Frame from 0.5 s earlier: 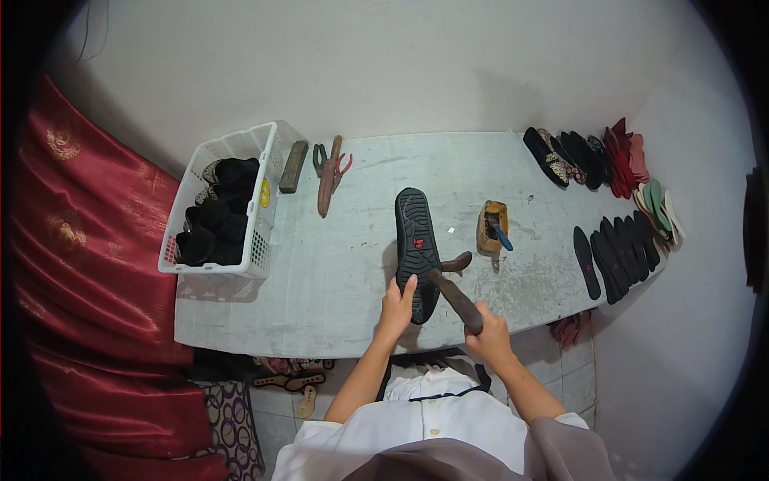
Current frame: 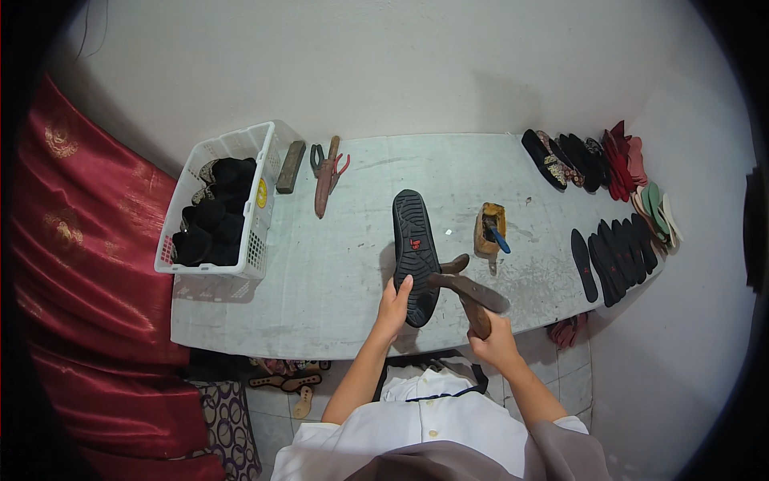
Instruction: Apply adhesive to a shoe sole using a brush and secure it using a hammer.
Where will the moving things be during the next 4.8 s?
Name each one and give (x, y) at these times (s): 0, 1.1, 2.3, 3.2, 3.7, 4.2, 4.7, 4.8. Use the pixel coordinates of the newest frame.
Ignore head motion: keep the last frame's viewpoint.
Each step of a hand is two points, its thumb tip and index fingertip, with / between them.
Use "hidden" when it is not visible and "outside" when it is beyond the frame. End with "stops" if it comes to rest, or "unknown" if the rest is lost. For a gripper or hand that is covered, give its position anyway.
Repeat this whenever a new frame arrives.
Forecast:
wooden-handled hammer: (472, 307) (445, 291) (435, 301) (447, 274) (457, 252) (441, 215) (443, 235) (445, 250)
left hand: (408, 277)/(410, 273) (408, 277)/(407, 275) (414, 303)/(418, 307) stops
right hand: (471, 333)/(473, 316) (458, 316)/(459, 300) (455, 317)/(453, 303) (463, 294)/(460, 280) (462, 270)/(461, 258) (451, 239)/(449, 224) (460, 259)/(458, 242) (461, 271)/(460, 255)

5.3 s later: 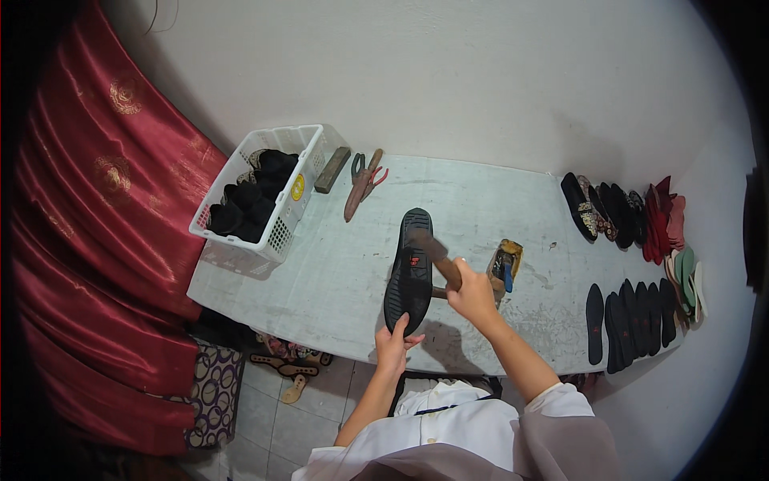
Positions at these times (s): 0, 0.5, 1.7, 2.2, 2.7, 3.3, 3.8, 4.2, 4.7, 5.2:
wooden-handled hammer: (443, 262) (444, 290) (447, 285) (468, 283) (558, 291) (533, 302) (540, 287) stops
left hand: (405, 316)/(408, 319) (406, 316)/(410, 319) (407, 316)/(410, 321) (405, 316)/(410, 322) (406, 318)/(410, 324) (409, 318)/(412, 321) (412, 316)/(410, 320) (411, 312)/(404, 317) (405, 302)/(399, 308) (395, 309)/(386, 306)
right hand: (450, 284)/(452, 269) (460, 313)/(462, 299) (455, 308)/(458, 293) (464, 310)/(470, 301) (555, 300)/(560, 308) (537, 312)/(549, 306) (435, 211)/(435, 219) (420, 204)/(418, 218) (424, 196)/(421, 204) (449, 200)/(443, 202)

